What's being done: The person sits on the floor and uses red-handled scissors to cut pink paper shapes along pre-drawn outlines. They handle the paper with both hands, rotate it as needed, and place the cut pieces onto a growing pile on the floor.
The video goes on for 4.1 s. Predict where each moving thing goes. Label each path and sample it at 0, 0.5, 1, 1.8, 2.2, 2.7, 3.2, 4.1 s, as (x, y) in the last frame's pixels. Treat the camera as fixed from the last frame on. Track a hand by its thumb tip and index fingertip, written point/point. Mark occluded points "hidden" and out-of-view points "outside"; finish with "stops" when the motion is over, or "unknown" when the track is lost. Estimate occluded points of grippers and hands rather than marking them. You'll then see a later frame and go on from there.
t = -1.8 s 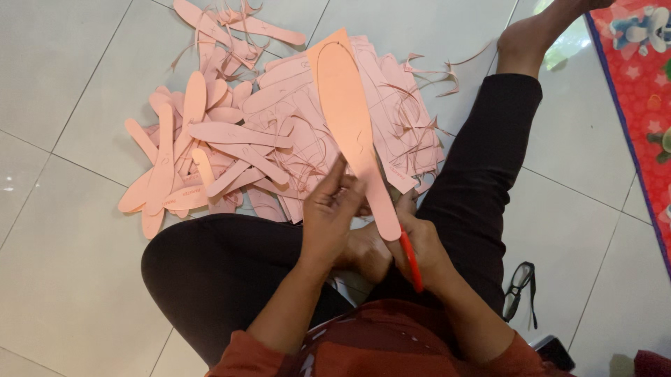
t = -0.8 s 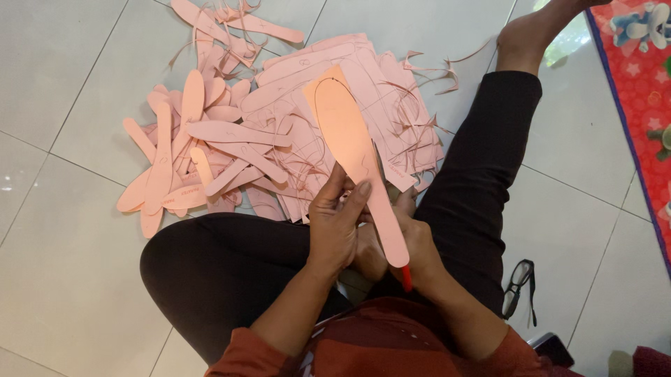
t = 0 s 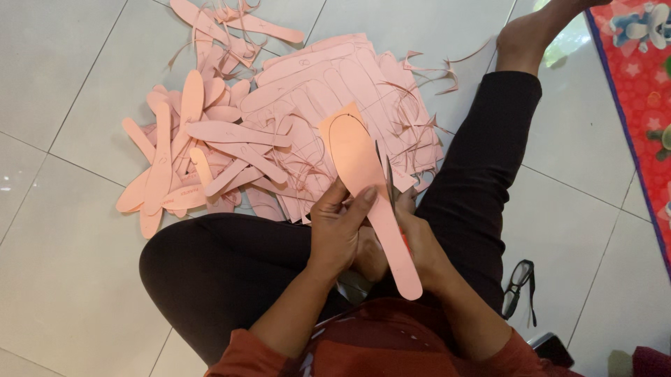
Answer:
red-handled scissors: (394, 207) (393, 217) (399, 209) (399, 212) (400, 210) (408, 206) stops
pink paper shape marked S: (375, 201) (370, 199) (373, 221) (372, 223) (369, 222) (367, 228) (365, 233) (368, 225)
left hand: (371, 192)/(370, 168) (367, 189)/(364, 163) (375, 207)/(366, 169) (373, 207)/(367, 173) (371, 204)/(363, 171) (372, 205)/(373, 177) (372, 208)/(376, 183) (353, 203)/(372, 169)
right hand: (376, 237)/(373, 201) (383, 228)/(378, 217) (389, 224)/(380, 202) (394, 227)/(382, 198) (391, 220)/(383, 207) (397, 211)/(385, 205) (404, 208)/(391, 213) (413, 207)/(384, 231)

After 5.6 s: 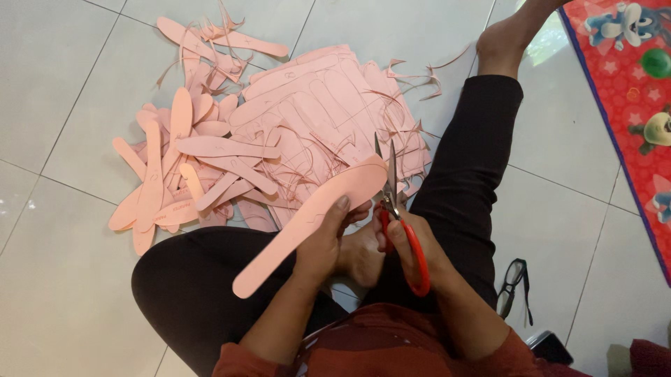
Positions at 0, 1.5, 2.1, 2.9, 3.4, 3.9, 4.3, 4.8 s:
red-handled scissors: (396, 215) (384, 223) (382, 231) (379, 230) (380, 227) (384, 230) stops
pink paper shape marked S: (312, 220) (277, 199) (263, 182) (254, 169) (284, 149) (292, 147) (290, 145) (314, 149)
left hand: (343, 200)/(357, 192) (356, 196)/(358, 194) (344, 196)/(347, 192) (332, 200)/(335, 200) (349, 188)/(343, 184) (349, 189)/(345, 185) (345, 186)/(343, 181) (356, 196)/(354, 181)
right hand: (395, 220)/(372, 224) (377, 231)/(376, 239) (372, 237)/(376, 247) (373, 242)/(383, 252) (371, 237)/(363, 229) (375, 242)/(380, 246) (374, 237)/(381, 247) (375, 242)/(369, 203)

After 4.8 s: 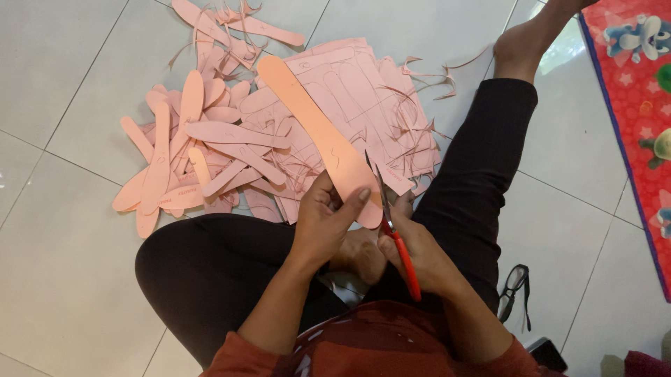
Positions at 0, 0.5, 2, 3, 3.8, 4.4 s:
red-handled scissors: (391, 226) (390, 225) (386, 156) (392, 172) (398, 178) (379, 201)
pink paper shape marked S: (325, 141) (318, 140) (334, 143) (227, 126) stops
pink paper shape marked X: (379, 161) (379, 161) (362, 140) (369, 147) (312, 145) (324, 177)
left hand: (364, 192)/(362, 177) (359, 187)/(358, 173) (352, 185)/(353, 182) (351, 182)/(350, 174) (319, 168)/(338, 161) (322, 166)/(322, 152)
right hand: (380, 240)/(375, 200) (384, 233)/(381, 237) (369, 169)/(380, 166) (381, 181)/(388, 174) (375, 197)/(377, 194) (362, 227)/(373, 222)

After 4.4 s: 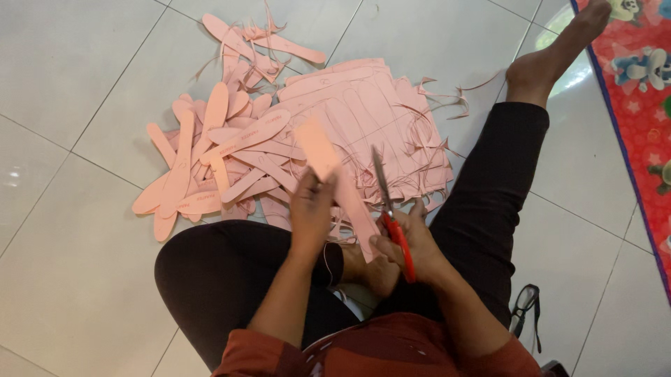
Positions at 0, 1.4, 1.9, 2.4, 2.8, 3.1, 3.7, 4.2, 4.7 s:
red-handled scissors: (390, 215) (387, 226) (387, 227) (389, 226) (394, 220) (395, 221) (399, 224) stops
pink paper shape marked X: (340, 188) (371, 231) (369, 230) (366, 230) (373, 240) (373, 242) (362, 242) (358, 247) (353, 251)
left hand: (336, 178)/(336, 165) (357, 195)/(353, 172) (358, 195)/(355, 173) (354, 195)/(350, 169) (367, 205)/(365, 177) (369, 209)/(370, 183) (363, 211)/(363, 180) (363, 216)/(365, 186) (364, 221)/(366, 189)
right hand: (372, 240)/(384, 236) (378, 242)/(374, 221) (379, 237)/(383, 238) (379, 231)/(387, 248) (386, 229)/(381, 217) (387, 227)/(377, 213) (392, 230)/(399, 245) (396, 235)/(392, 237) (394, 231)/(392, 242)

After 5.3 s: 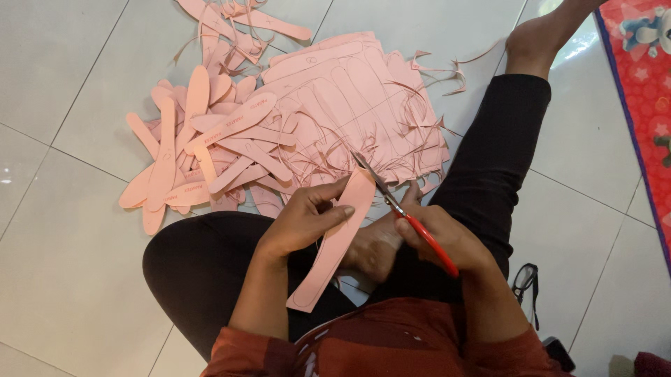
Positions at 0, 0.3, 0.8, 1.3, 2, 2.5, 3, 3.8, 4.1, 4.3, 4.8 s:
red-handled scissors: (403, 214) (404, 193) (396, 197) (394, 199) (384, 204) (388, 205) (388, 211) stops
pink paper shape marked X: (335, 240) (327, 192) (312, 205) (299, 197) (282, 168) (286, 166) (279, 152) (279, 141) (291, 124) (299, 122) (296, 121)
left hand: (349, 209)/(357, 181) (362, 204)/(362, 170) (358, 185)/(367, 178) (349, 181)/(355, 176) (350, 169)/(339, 151) (358, 174)/(360, 172) (351, 177)/(354, 181) (338, 180)/(333, 168) (342, 169)/(336, 158) stops
right hand: (398, 219)/(405, 235) (407, 193)/(386, 224) (392, 206)/(374, 206) (398, 206)/(374, 210) (380, 213)/(374, 225) (386, 214)/(371, 218) (382, 220)/(386, 230) (382, 229)/(396, 242) (379, 224)/(385, 230) (377, 227)/(378, 221) (379, 223)/(387, 233)

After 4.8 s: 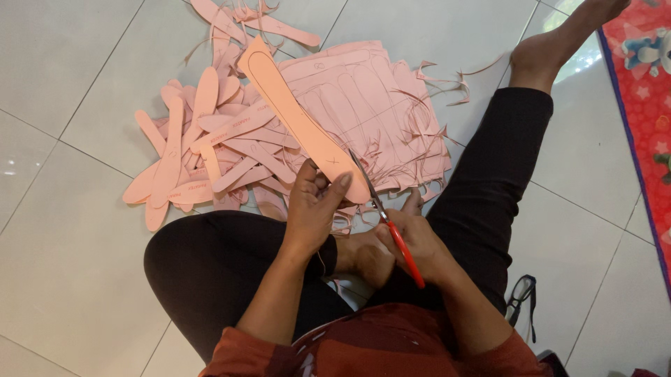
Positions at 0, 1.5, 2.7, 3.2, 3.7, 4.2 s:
pink paper shape marked X: (302, 125) (333, 137) (345, 156) (364, 184) (360, 183) (355, 186)
left hand: (347, 176)/(341, 162) (340, 171)/(335, 153) (347, 176)/(338, 153) (365, 187)/(354, 160) (362, 185)/(353, 160) (349, 173)/(341, 153)
right hand: (379, 229)/(387, 239) (375, 225)/(390, 240) (382, 229)/(382, 227) (373, 235)/(371, 202) (380, 229)/(381, 222) (374, 230)/(374, 225)

